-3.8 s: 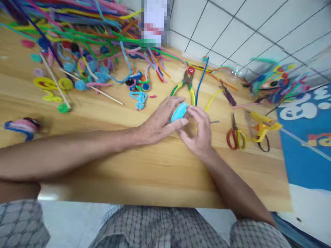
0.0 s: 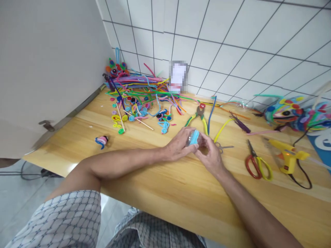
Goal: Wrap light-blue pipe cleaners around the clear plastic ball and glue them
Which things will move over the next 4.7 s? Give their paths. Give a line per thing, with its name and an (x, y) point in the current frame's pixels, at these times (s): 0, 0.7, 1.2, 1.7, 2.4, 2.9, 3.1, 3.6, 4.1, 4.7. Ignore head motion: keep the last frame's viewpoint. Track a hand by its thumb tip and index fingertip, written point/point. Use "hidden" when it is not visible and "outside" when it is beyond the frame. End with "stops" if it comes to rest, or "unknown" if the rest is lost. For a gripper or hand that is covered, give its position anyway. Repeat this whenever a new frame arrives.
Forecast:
left hand: (198, 147)/(198, 132) (195, 147)/(196, 132) (194, 141)/(193, 128) (193, 146)/(194, 128) (197, 147)/(195, 125) (195, 146)/(195, 125) (196, 148)/(193, 126) (197, 149)/(193, 129) (197, 141)/(197, 131) (200, 151)/(199, 130)
right hand: (192, 148)/(197, 134) (190, 148)/(196, 133) (192, 151)/(196, 132) (189, 150)/(198, 130) (199, 145)/(204, 130) (193, 144)/(203, 130) (192, 146)/(200, 131) (192, 148)/(196, 132) (191, 149)/(197, 132) (198, 147)/(201, 132)

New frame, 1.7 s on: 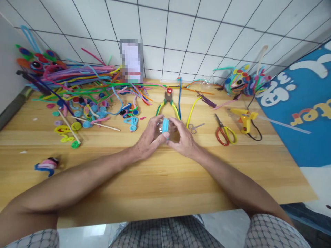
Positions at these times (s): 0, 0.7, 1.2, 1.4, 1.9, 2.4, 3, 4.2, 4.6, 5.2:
clear plastic ball wrapped with light-blue pipe cleaner: (165, 127) (169, 124) (168, 125) (166, 126) (165, 128) (166, 129) (168, 127) (173, 130) (175, 128) (171, 125)
long light-blue pipe cleaner: (117, 96) (117, 96) (117, 96) (117, 96) (117, 96) (117, 96) (117, 96) (103, 103) (127, 17) outside
left hand: (166, 135)/(164, 117) (171, 135)/(163, 113) (168, 135)/(164, 113) (170, 136)/(163, 115) (171, 137)/(163, 118) (167, 130)/(167, 119) (174, 138)/(169, 117) (178, 135)/(178, 120) (178, 136)/(177, 119) (180, 137)/(173, 114)
right hand: (165, 140)/(168, 117) (171, 132)/(174, 115) (168, 133)/(173, 116) (167, 135)/(170, 117) (167, 137)/(166, 120) (167, 138)/(167, 120) (172, 134)/(171, 119) (112, 105)/(116, 109) outside unknown

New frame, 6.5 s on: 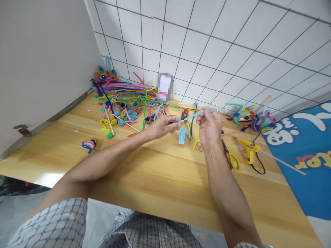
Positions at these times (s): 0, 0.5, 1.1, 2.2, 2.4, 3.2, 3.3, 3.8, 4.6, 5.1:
long light-blue pipe cleaner: (161, 113) (163, 116) (168, 123) (169, 127) (169, 125) (171, 125) (173, 126) (181, 125) (191, 121) (197, 118)
left hand: (183, 125)/(178, 129) (184, 127)/(175, 135) (187, 129)/(179, 136) (187, 126)/(178, 133) (187, 126)/(177, 133) (185, 125)/(174, 131) (186, 125)/(174, 131) (185, 126)/(175, 132) (181, 123)/(176, 130) (183, 125)/(178, 132)
right hand: (204, 106)/(202, 110) (202, 107)/(196, 118) (194, 111)/(192, 118) (193, 112)/(192, 120) (199, 109)/(196, 116) (208, 108)/(199, 114) (199, 109)/(192, 116) (193, 111)/(187, 122) (212, 108)/(201, 117) (190, 114)/(185, 123)

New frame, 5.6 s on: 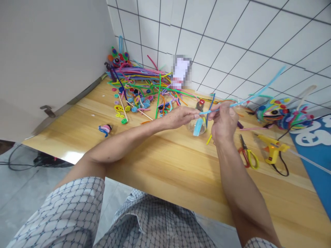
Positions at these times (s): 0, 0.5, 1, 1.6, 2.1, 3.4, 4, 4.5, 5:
long light-blue pipe cleaner: (231, 105) (229, 106) (231, 106) (241, 101) (252, 111) (248, 109) (244, 108) (228, 106) (239, 103)
left hand: (200, 117)/(195, 124) (199, 115)/(194, 122) (197, 117)/(188, 123) (199, 117)/(191, 124) (199, 114)/(189, 120) (198, 112)/(187, 118) (196, 113)/(185, 119) (195, 113)/(187, 120) (197, 110)/(187, 116)
right hand: (230, 98)/(211, 110) (221, 98)/(207, 109) (237, 92)/(214, 108) (217, 98)/(205, 112) (227, 94)/(210, 106) (232, 93)/(214, 105) (215, 101)/(203, 110) (217, 94)/(204, 106) (230, 91)/(213, 103)

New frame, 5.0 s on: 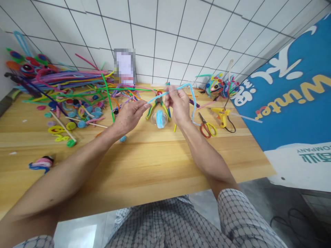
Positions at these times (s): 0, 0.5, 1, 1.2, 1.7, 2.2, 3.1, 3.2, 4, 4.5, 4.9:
long light-blue pipe cleaner: (183, 87) (186, 91) (191, 90) (192, 90) (189, 90) (187, 90) (177, 91) (175, 91) (171, 90) (183, 85) (176, 90)
left hand: (151, 104)/(146, 112) (151, 103)/(144, 115) (153, 108)/(147, 119) (155, 110)/(152, 117) (153, 107)/(150, 117) (155, 109)/(150, 116) (157, 109)/(150, 118) (157, 110)/(150, 118) (157, 112)/(149, 121) stops
right hand: (169, 78)/(162, 93) (160, 84)/(156, 100) (169, 80)/(163, 95) (172, 78)/(166, 95) (171, 83)/(163, 97) (165, 84)/(160, 100) (161, 87)/(160, 103) (158, 88)/(158, 104) (165, 82)/(161, 100) (172, 78)/(170, 95) (165, 83)/(169, 98)

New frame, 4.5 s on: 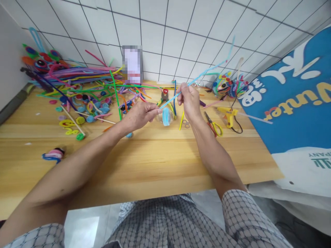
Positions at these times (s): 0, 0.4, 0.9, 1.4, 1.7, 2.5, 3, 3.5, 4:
long light-blue pipe cleaner: (192, 82) (184, 87) (173, 93) (173, 93) (172, 94) (160, 103) (159, 109) (138, 128) (139, 131)
left hand: (162, 111)/(152, 120) (164, 112)/(153, 118) (163, 108)/(155, 114) (166, 110)/(157, 114) (162, 110)/(155, 117) (166, 107)/(156, 115) (162, 110)/(157, 117) (166, 107)/(156, 115) (166, 104)/(156, 111)
right hand: (181, 75)/(177, 92) (173, 80)/(176, 96) (167, 83)/(166, 99) (167, 84)/(167, 100) (167, 84)/(165, 100) (157, 88)/(159, 105) (185, 71)/(181, 89) (155, 91)/(159, 106) (169, 80)/(162, 98)

